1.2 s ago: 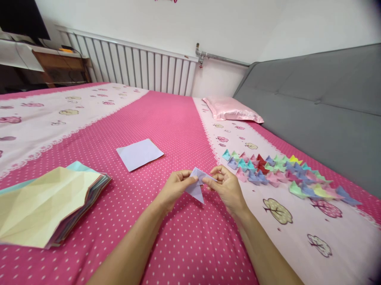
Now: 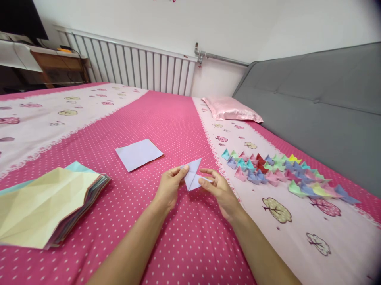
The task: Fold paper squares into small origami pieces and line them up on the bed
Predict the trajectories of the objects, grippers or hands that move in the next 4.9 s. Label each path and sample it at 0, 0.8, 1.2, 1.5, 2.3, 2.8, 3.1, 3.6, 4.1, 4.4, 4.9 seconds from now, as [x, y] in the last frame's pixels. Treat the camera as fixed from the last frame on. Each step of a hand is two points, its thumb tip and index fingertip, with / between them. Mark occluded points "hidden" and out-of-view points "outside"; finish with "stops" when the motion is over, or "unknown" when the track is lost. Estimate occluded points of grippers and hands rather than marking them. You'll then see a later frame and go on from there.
lavender folded origami paper: [194, 176] [201, 171] [201, 172] [199, 172] [197, 174] [196, 172] [197, 172] [201, 175] [201, 172] [204, 179] [203, 178]
left hand: [192, 167]/[194, 171] [203, 179]/[203, 179] [202, 180]/[203, 178] [202, 179]/[203, 176] [203, 180]/[204, 177] [200, 175]/[201, 174] [201, 177]/[201, 176] [205, 183]/[202, 186] [198, 173]/[199, 174] [200, 176]/[203, 177] [198, 175]/[201, 174]
right hand: [201, 178]/[201, 170] [209, 174]/[211, 169] [205, 178]/[204, 168] [207, 175]/[203, 168] [207, 175]/[203, 175] [210, 174]/[209, 170] [212, 173]/[210, 174] [207, 176]/[206, 176] [209, 174]/[204, 172] [210, 172]/[206, 174] [207, 176]/[203, 169]

